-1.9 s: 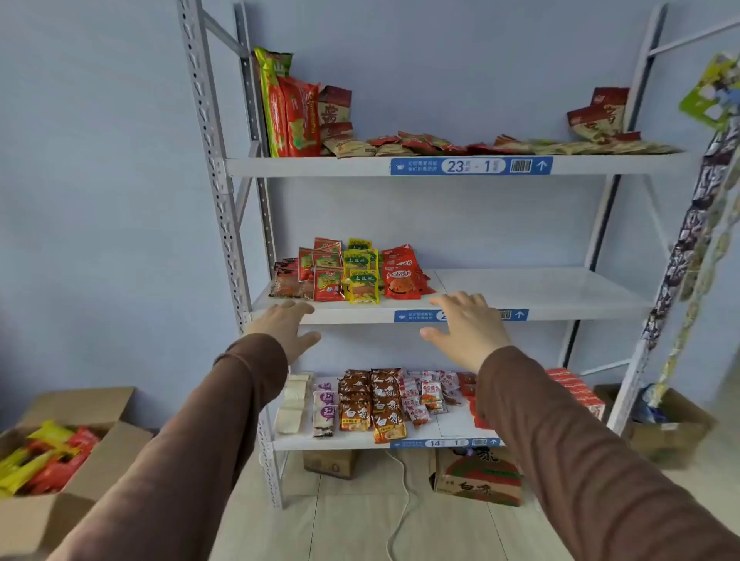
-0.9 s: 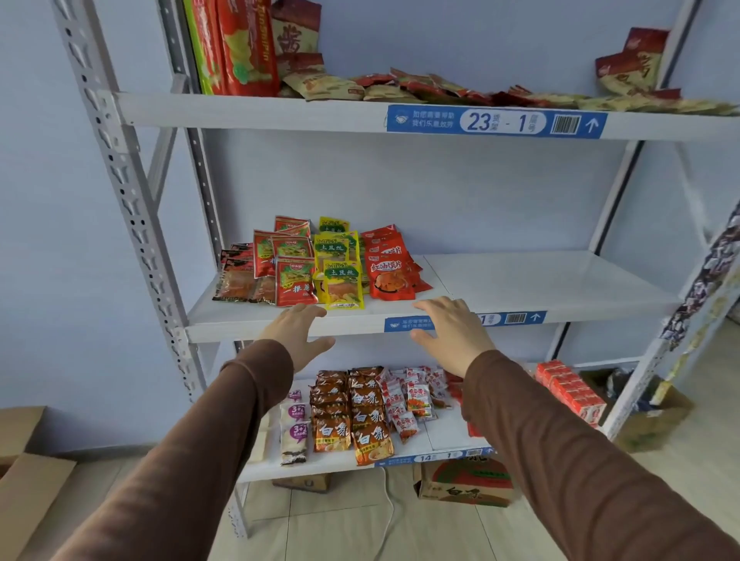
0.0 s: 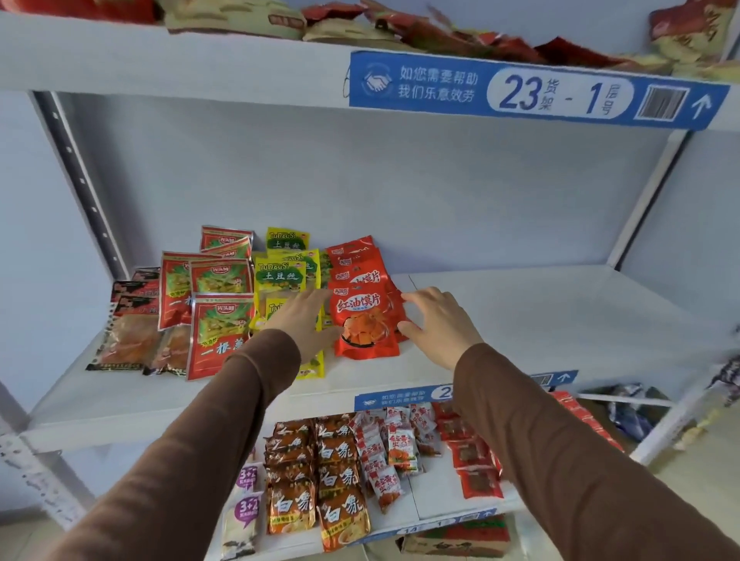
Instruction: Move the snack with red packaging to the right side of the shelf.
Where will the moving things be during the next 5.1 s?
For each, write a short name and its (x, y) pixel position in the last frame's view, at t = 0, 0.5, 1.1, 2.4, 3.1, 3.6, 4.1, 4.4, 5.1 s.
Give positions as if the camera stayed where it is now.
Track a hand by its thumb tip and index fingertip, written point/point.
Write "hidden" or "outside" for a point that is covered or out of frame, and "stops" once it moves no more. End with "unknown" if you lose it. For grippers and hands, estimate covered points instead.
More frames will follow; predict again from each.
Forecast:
stack of red snack packets: (363, 301) (363, 301) (371, 302) (390, 274) (335, 300) (378, 287) (493, 282) (553, 288) (608, 275)
left hand: (343, 326)/(329, 287) (370, 307)/(354, 273) (373, 322)/(350, 290) (403, 268)/(377, 265) (354, 287)/(335, 288) (384, 286)/(367, 282) (509, 284)/(485, 283) (575, 285)/(543, 282) (620, 266)/(594, 269)
right hand: (398, 318)/(403, 292) (424, 286)/(422, 268) (396, 298)/(398, 283) (405, 257)/(397, 254) (370, 267)/(381, 273) (405, 242)/(400, 240) (539, 233)/(512, 242) (580, 261)/(575, 248) (621, 256)/(625, 251)

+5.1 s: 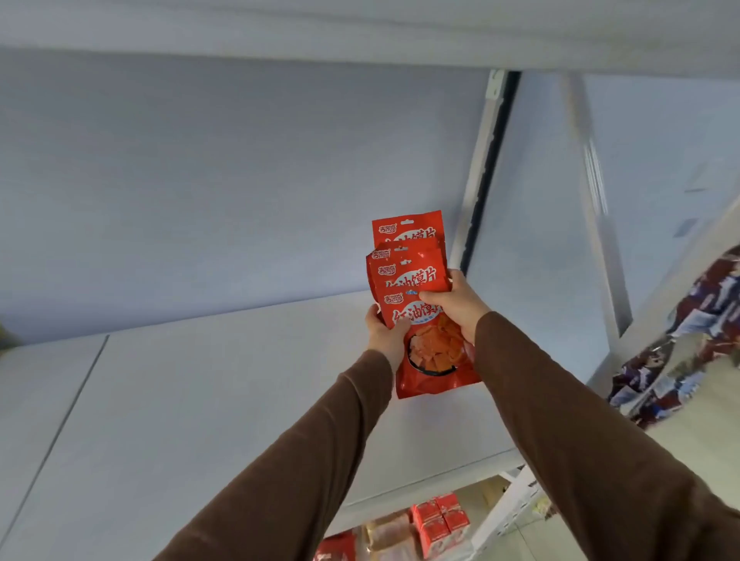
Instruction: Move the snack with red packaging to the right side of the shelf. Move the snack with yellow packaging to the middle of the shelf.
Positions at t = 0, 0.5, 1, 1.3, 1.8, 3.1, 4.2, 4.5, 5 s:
stack of red snack packets: (421, 307) (432, 324) (426, 323) (447, 302) stops
left hand: (408, 307)/(386, 305) (446, 315)/(401, 296) (407, 319)/(369, 299) (316, 342)/(295, 314) outside outside outside outside outside
right hand: (413, 289)/(432, 274) (432, 288)/(441, 281) (432, 280)/(451, 255) (359, 316)/(364, 286) (78, 441)/(91, 384) outside outside outside outside

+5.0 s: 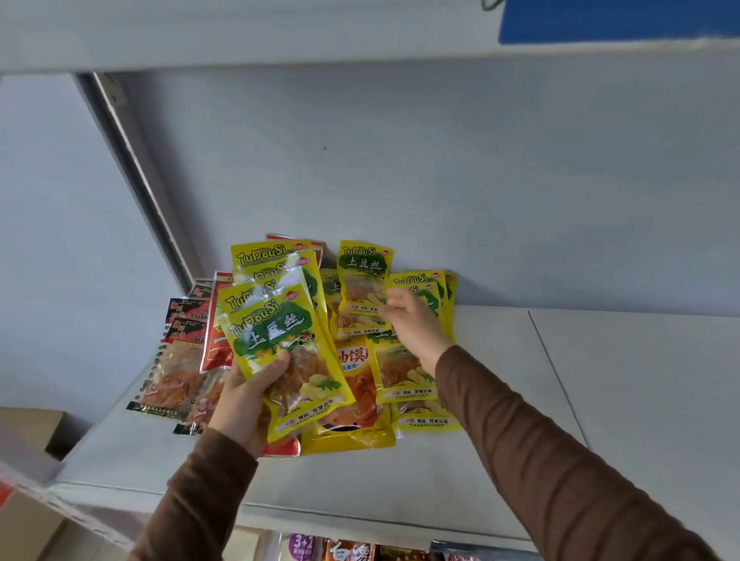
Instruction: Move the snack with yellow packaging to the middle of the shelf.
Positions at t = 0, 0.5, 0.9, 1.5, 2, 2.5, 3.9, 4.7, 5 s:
stack of yellow-green potato snack packets: (281, 338) (282, 346) (297, 349) (301, 347) (381, 340) (567, 367) outside outside outside
left hand: (290, 361)/(286, 341) (286, 370)/(280, 351) (294, 375)/(283, 353) (298, 373)/(288, 352) (377, 393)/(369, 359) (631, 432)/(597, 394) outside outside outside/(729, 334)
right hand: (378, 302)/(384, 289) (344, 309)/(398, 268) (351, 302)/(377, 263) (353, 324)/(370, 295) (430, 297)/(409, 291) (646, 374)/(637, 336) outside outside outside

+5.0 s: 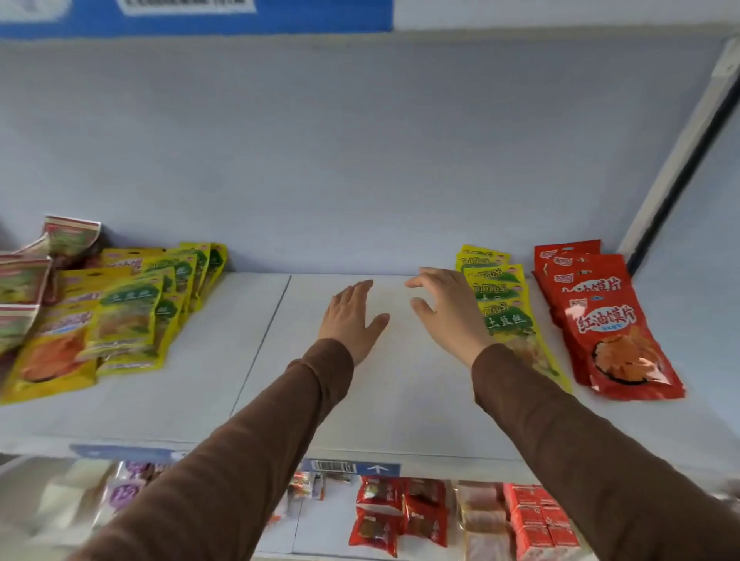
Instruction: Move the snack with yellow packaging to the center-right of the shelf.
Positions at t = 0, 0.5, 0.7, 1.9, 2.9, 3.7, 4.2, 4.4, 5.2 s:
stack of yellow-green potato snack packets: (150, 307) (150, 307) (150, 307) (161, 310) (130, 272) (90, 298) (146, 296) (159, 297) (283, 314)
left hand: (384, 312)/(366, 281) (192, 341)/(190, 311) (172, 343)/(172, 314) (102, 338)/(111, 303) (35, 250)/(105, 267) (34, 300)/(58, 291) (67, 311)/(93, 297) (86, 317)/(100, 287) (227, 334)/(234, 314)
right hand: (418, 300)/(413, 285) (223, 334)/(221, 319) (198, 332)/(197, 316) (143, 306)/(185, 295) (97, 266)/(110, 247) (178, 269)/(221, 273) (144, 244)/(150, 239) (144, 245)/(143, 247) (250, 297)/(261, 280)

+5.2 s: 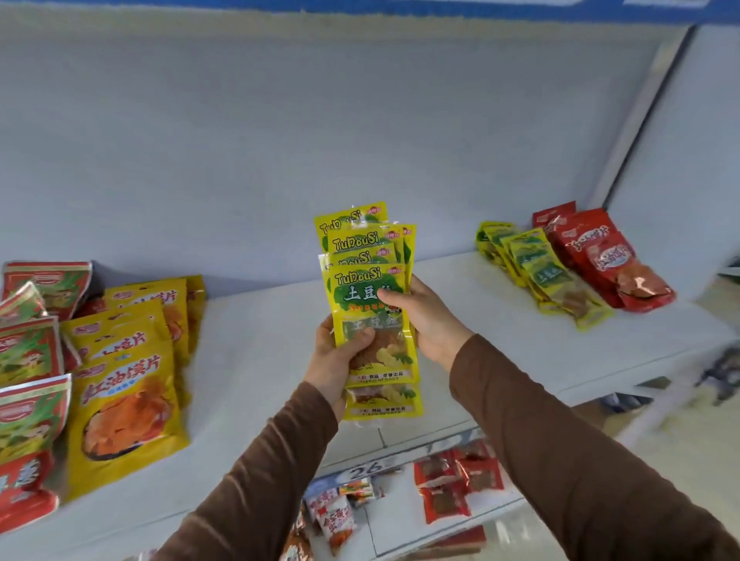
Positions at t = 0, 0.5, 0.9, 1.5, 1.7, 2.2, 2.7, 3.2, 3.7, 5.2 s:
stack of yellow-green potato snack packets: (370, 312) (460, 303) (471, 290) (468, 293) (471, 292) (468, 271) stops
stack of yellow snack packets with red lettering: (127, 379) (127, 379) (127, 379) (127, 379) (127, 379) (127, 379) (127, 379) (127, 379) (162, 369) (40, 382)
left hand: (373, 335)/(354, 318) (471, 313)/(456, 303) (482, 288)/(469, 286) (491, 286)/(452, 264) (492, 284)/(450, 268) (414, 314)/(391, 290) (217, 449)/(199, 415) (157, 426)/(148, 398) (153, 446)/(130, 371) outside
right hand: (377, 295)/(374, 278) (469, 273)/(465, 270) (478, 253)/(490, 250) (486, 267)/(493, 244) (496, 261)/(504, 235) (458, 296)/(446, 280) (294, 412)/(280, 389) (209, 394)/(198, 373) (154, 366)/(178, 334) (162, 305)/(213, 296)

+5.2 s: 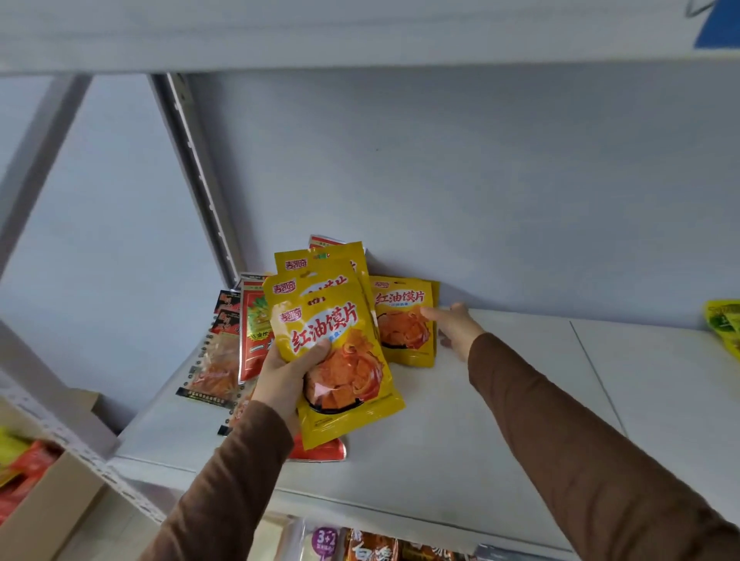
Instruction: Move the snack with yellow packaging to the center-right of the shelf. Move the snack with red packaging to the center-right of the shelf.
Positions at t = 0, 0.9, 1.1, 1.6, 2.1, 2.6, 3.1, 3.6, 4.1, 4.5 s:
stack of yellow snack packets with red lettering: (332, 345) (426, 328) (443, 334) (506, 354) (705, 396) (703, 397) (711, 402) (721, 384) stops
left hand: (330, 342)/(319, 329) (415, 350)/(398, 324) (445, 360)/(421, 310) (513, 382)/(490, 333) (725, 391)/(684, 364) (728, 383)/(651, 334) (724, 373)/(643, 328) (618, 389)/(595, 352) (407, 401)/(401, 365) (304, 426)/(298, 380)
right hand: (418, 305)/(449, 306) (471, 266)/(478, 245) (490, 269)/(472, 265) (535, 332)/(529, 310) (739, 381)/outside outside outside (679, 386)/(668, 359) (452, 389)/(442, 367) (345, 403)/(359, 373)

